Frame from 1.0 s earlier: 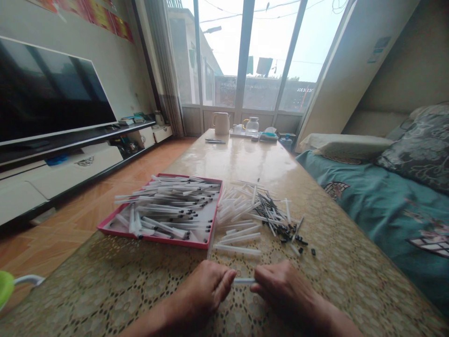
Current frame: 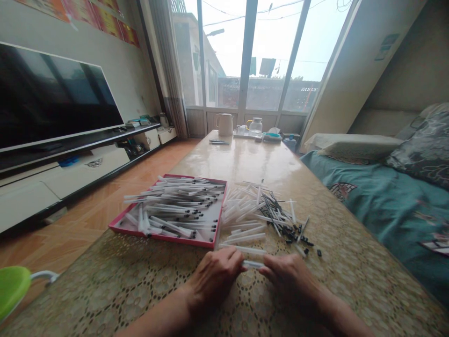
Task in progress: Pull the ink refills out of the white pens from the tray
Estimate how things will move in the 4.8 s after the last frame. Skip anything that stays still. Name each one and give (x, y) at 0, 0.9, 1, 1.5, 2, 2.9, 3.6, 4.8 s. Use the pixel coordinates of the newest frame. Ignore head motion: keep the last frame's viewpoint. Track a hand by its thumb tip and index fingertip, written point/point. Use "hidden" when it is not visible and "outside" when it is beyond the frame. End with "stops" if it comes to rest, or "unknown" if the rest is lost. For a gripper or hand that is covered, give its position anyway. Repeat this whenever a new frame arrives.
white pen: (253, 265) (252, 248) (250, 252) (245, 245) stops
left hand: (244, 267)/(240, 271) (245, 256)/(242, 240) (249, 260)/(246, 248) (236, 244)/(235, 243) stops
right hand: (260, 267)/(269, 276) (262, 259)/(259, 263) (257, 261)/(257, 268) (275, 245)/(277, 263) (273, 246)/(273, 258) (272, 249)/(268, 247) (273, 249)/(270, 256) (271, 248)/(273, 252)

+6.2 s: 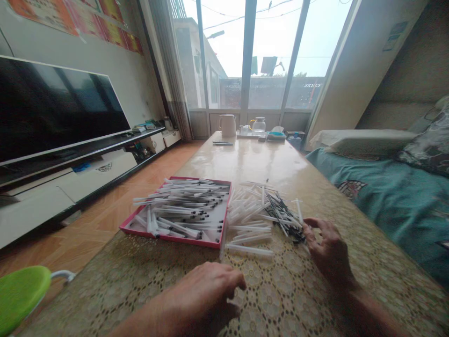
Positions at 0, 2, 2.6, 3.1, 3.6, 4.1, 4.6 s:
white pen: hidden (260, 266) (270, 267) (270, 251) (256, 252) (252, 247) (253, 247)
left hand: (239, 303)/(249, 293) (254, 270)/(252, 272) (248, 263)/(239, 281) (238, 249)/(238, 234) (250, 251)/(249, 250) (242, 246)/(240, 245) (244, 246)/(242, 245)
right hand: (305, 227)/(305, 223) (272, 270)/(273, 275) (275, 266)/(286, 273) (276, 257)/(273, 259) (278, 254)/(273, 262) (282, 253)/(285, 264) (282, 252)/(281, 257)

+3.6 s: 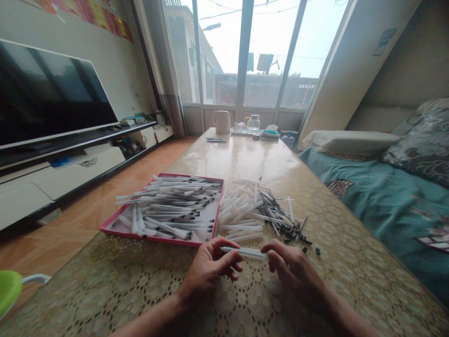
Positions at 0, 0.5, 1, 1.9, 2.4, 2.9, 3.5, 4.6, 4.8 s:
white pen: (247, 252) (243, 247) (244, 247) (245, 248) (245, 248) (243, 246) (241, 239) (244, 234) (244, 234)
left hand: (241, 252)/(239, 251) (233, 247)/(231, 245) (234, 247)/(233, 246) (234, 247)/(233, 246) (235, 248)/(232, 246) (235, 246)/(232, 245) (233, 245)/(231, 242) (170, 221)/(176, 221) (164, 217)/(168, 219)
right hand: (269, 255)/(265, 262) (274, 254)/(276, 264) (274, 252)/(272, 257) (273, 254)/(271, 256) (275, 251)/(276, 264) (287, 239)/(285, 236) (316, 224)/(315, 228) (307, 226)/(305, 228) (306, 226)/(305, 229)

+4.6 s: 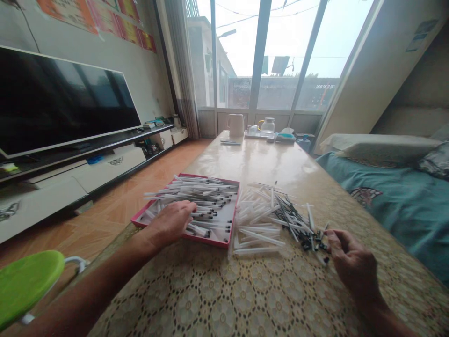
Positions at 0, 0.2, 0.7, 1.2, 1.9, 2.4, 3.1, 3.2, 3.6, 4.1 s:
white pen: hidden hidden hidden (277, 268) (272, 266) (274, 272) (278, 243) (277, 242) (274, 258) (267, 250)
left hand: (192, 218)/(197, 218) (186, 214)/(188, 215) (197, 212)/(198, 214) (270, 267)/(267, 274) (265, 270)/(260, 270) (267, 269)/(254, 283) (256, 243)/(252, 249) (249, 239)/(251, 223) (273, 268)/(266, 252) (259, 247)/(255, 246)
right hand: (329, 234)/(327, 235) (328, 234)/(326, 236) (327, 235)/(324, 237) (291, 271)/(290, 274) (286, 274)/(289, 277) (279, 279)/(290, 284) (293, 252)/(299, 262) (289, 252)/(293, 262) (281, 265)/(287, 275) (298, 252)/(305, 272)

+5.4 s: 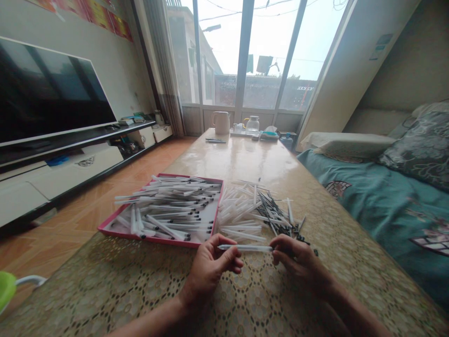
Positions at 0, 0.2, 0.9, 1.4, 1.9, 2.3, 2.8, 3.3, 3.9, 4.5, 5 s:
white pen: (246, 248) (245, 247) (246, 247) (246, 248) (245, 247) (240, 242) (238, 237) hidden hidden hidden hidden
left hand: (240, 247)/(235, 247) (239, 246)/(234, 247) (239, 246)/(234, 247) (239, 246)/(234, 247) (240, 247)/(234, 246) (234, 241)/(230, 244) (232, 240)/(229, 239) (238, 241)/(229, 220) (228, 286)/(234, 289) (162, 227)/(163, 234) (245, 247)/(236, 245)
right hand: (273, 252)/(271, 252) (275, 249)/(274, 262) (275, 249)/(274, 263) (272, 253)/(270, 251) (272, 252)/(267, 249) (275, 250)/(276, 250) (296, 234)/(295, 238) (301, 220)/(302, 220) (303, 227)/(304, 223) (306, 226)/(305, 224) (281, 251)/(283, 261)

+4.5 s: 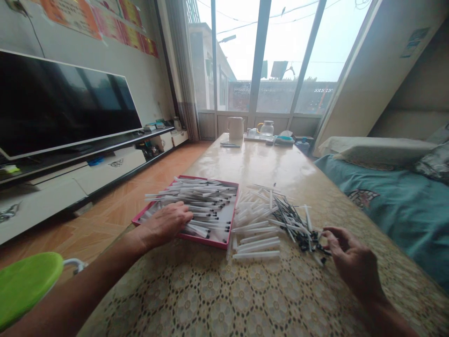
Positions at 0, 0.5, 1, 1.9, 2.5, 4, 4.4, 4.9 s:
white pen: hidden (258, 249) (272, 257) (272, 275) (282, 256) (263, 251) stops
left hand: (186, 222)/(186, 229) (264, 247)/(255, 245) (265, 256)/(260, 251) (267, 275)/(257, 288) (254, 252)/(249, 230) (255, 247)/(251, 249) stops
right hand: (326, 234)/(325, 231) (300, 256)/(301, 266) (293, 270)/(296, 275) (277, 283)/(288, 288) (284, 262)/(283, 268) (290, 256)/(288, 263) (294, 254)/(296, 272) (290, 258)/(289, 260)

